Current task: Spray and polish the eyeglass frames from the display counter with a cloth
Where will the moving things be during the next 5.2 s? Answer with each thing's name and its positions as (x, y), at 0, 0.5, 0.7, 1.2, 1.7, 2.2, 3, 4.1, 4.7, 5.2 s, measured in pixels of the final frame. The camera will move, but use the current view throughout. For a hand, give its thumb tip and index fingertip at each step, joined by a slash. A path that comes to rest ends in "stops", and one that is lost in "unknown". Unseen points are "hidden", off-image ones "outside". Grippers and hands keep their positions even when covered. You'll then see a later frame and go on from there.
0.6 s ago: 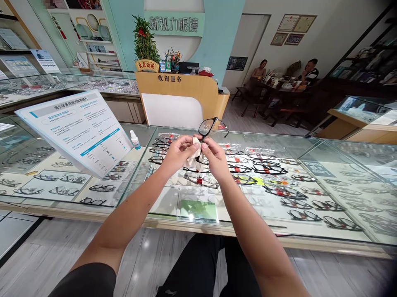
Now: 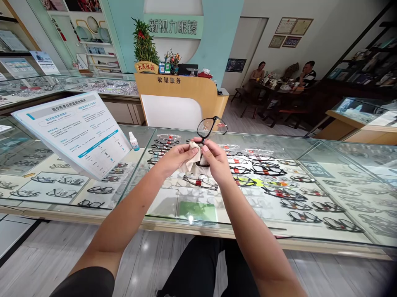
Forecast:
cream cleaning cloth: (193, 156) (195, 162) (194, 164) (192, 160) (196, 163) (197, 162) stops
left hand: (200, 149)/(199, 152) (205, 157)/(200, 154) (205, 160)/(201, 150) (197, 144)/(196, 145) (207, 159)/(202, 153) (201, 146)/(200, 157) (207, 154)/(200, 156) (203, 149)/(198, 151) (210, 161)/(200, 151) (201, 148)/(197, 158)
right hand: (201, 146)/(195, 141) (203, 145)/(192, 141) (203, 146)/(193, 143) (199, 149)/(191, 154) (207, 143)/(197, 144) (208, 142)/(198, 141) (207, 143)/(196, 143) (203, 146)/(190, 150) (204, 143)/(192, 145) (207, 142)/(197, 144)

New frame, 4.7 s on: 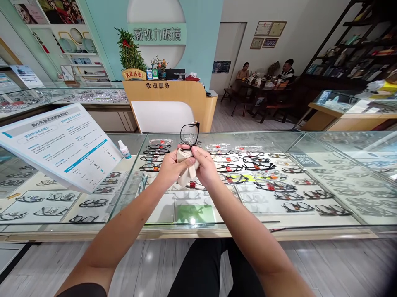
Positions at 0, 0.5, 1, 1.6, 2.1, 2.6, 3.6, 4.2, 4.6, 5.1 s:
black eyeglasses with red tag: (189, 146) (193, 144) (189, 148) (184, 152) (182, 153) (182, 154) (183, 153) (181, 154) (190, 146) (189, 147)
cream cleaning cloth: (187, 167) (189, 167) (175, 153) (176, 158) (176, 159) (174, 156) (173, 154) (172, 152) (153, 150) (166, 152)
left hand: (199, 162)/(190, 153) (189, 151)/(188, 161) (172, 137)/(178, 146) (188, 155)/(179, 151) (185, 151)/(176, 148) (173, 140)/(169, 138) (185, 151)/(169, 126) (164, 136)/(161, 131) (151, 131)/(147, 137) (189, 158)/(171, 129)
right hand: (191, 146)/(181, 148) (194, 145)/(185, 147) (192, 148)/(184, 152) (182, 157)/(183, 167) (179, 162)/(183, 172) (181, 159)/(177, 167) (186, 152)/(182, 163) (183, 154)/(177, 164) (195, 146)/(185, 151) (195, 147)/(189, 158)

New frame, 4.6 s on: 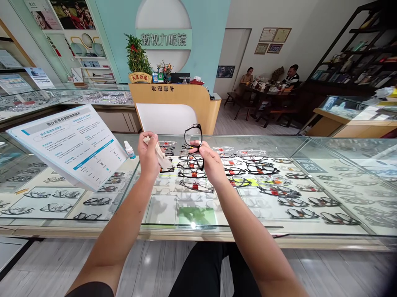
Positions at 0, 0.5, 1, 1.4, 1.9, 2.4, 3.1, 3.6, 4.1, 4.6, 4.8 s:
black eyeglasses with red tag: (195, 148) (193, 149) (191, 155) (191, 94) (186, 90) (189, 91) (192, 90) (190, 91) (190, 92) stops
cream cleaning cloth: (158, 151) (171, 152) (172, 156) (150, 118) (152, 118) (156, 124) (158, 123) (157, 122) (156, 119) stops
left hand: (157, 132)/(153, 138) (193, 159)/(177, 131) (191, 163)/(185, 135) (185, 116)/(155, 69) (179, 105)/(152, 76) (178, 104)/(161, 83) (179, 105)/(169, 83) (182, 105)/(161, 79) (181, 105)/(161, 77) (183, 106)/(159, 79) (185, 105)/(160, 82)
right hand: (200, 147)/(189, 153) (200, 149)/(193, 159) (199, 153)/(195, 166) (208, 103)/(223, 60) (200, 108)/(220, 72) (204, 106)/(219, 73) (205, 104)/(217, 74) (204, 105)/(214, 81) (205, 106)/(213, 82) (205, 105)/(212, 87) (205, 106)/(211, 90)

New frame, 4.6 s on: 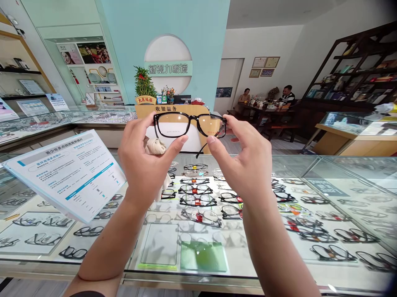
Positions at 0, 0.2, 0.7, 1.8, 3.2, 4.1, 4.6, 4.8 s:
black eyeglasses with red tag: (191, 125) (191, 126) (192, 125) (198, 122) (193, 121) (201, 128) stops
cream cleaning cloth: (156, 150) (156, 151) (157, 150) (162, 154) (163, 154) (168, 155) (170, 156) (171, 159)
left hand: (184, 137)/(160, 112) (186, 137)/(161, 115) (186, 140)/(161, 112) (184, 138)/(168, 120) (183, 135)/(157, 102) (195, 146)/(161, 110) (194, 144)/(164, 109) (197, 147)/(164, 109)
right hand: (208, 137)/(214, 117) (208, 138)/(213, 120) (210, 138)/(216, 116) (214, 136)/(227, 100) (233, 129)/(233, 94) (252, 116)/(236, 112) (250, 116)/(241, 114) (250, 118)/(240, 115)

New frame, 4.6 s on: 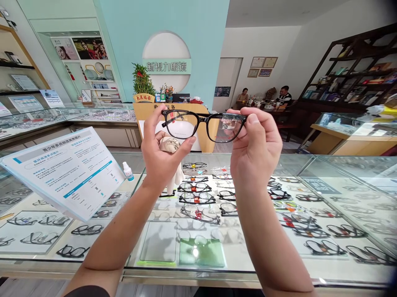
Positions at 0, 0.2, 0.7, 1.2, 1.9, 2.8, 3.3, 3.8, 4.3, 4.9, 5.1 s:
black eyeglasses with red tag: (203, 125) (204, 125) (197, 126) (203, 143) (204, 131) (170, 173) (158, 212) (153, 210) (157, 210) stops
cream cleaning cloth: (171, 153) (173, 156) (176, 160) (172, 166) (165, 160) (147, 168) (152, 203) (151, 200) (143, 203) (127, 209) (111, 222)
dark thin-armed eyeglasses: (165, 192) (165, 192) (165, 192) (165, 192) (165, 192) (165, 192) (165, 192) (165, 192) (158, 193) (160, 184) (140, 191)
left hand: (195, 141)/(165, 106) (198, 144)/(165, 106) (198, 144)/(162, 107) (198, 150)/(183, 114) (186, 133)/(168, 125) (170, 164)/(167, 165) (156, 206)/(156, 207) (153, 206)/(153, 205) (158, 193)/(158, 191) (161, 184)/(157, 182) (145, 189)/(139, 190)
right hand: (251, 114)/(242, 112) (250, 116)/(241, 113) (234, 118)/(224, 118) (207, 136)/(205, 143) (205, 133)/(202, 138) (209, 162)/(223, 180) (210, 170)/(219, 183) (206, 172)/(217, 185) (207, 172)/(217, 184) (211, 170)/(222, 183) (211, 169)/(222, 183)

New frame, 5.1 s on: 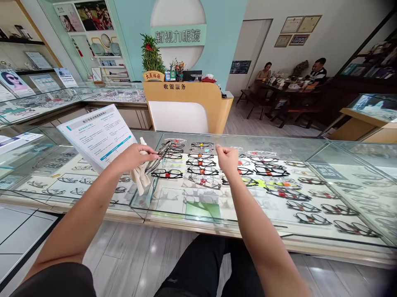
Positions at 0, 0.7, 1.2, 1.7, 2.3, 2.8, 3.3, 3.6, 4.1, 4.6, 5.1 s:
dark thin-armed eyeglasses: (158, 157) (147, 157) (171, 141) (194, 146) (196, 150) (198, 150) (193, 144) (190, 143) (196, 147) (199, 147) (200, 145)
left hand: (161, 157)/(156, 159) (147, 157)/(146, 158) (172, 142)/(170, 143) (195, 150)/(192, 149) (193, 150)/(191, 151) (196, 154)/(194, 153) (191, 148)/(190, 148) (190, 146)/(188, 146) (196, 152)/(195, 152) (150, 132)/(153, 135) (149, 144)/(139, 137)
right hand: (217, 145)/(226, 157) (214, 144)/(224, 158) (202, 149)/(208, 158) (196, 151)/(198, 155) (218, 142)/(218, 142) (201, 149)/(216, 136) (208, 154)/(211, 138) (206, 156)/(207, 141) (190, 159)/(191, 153) (194, 156)/(193, 150) (195, 155)/(194, 148)

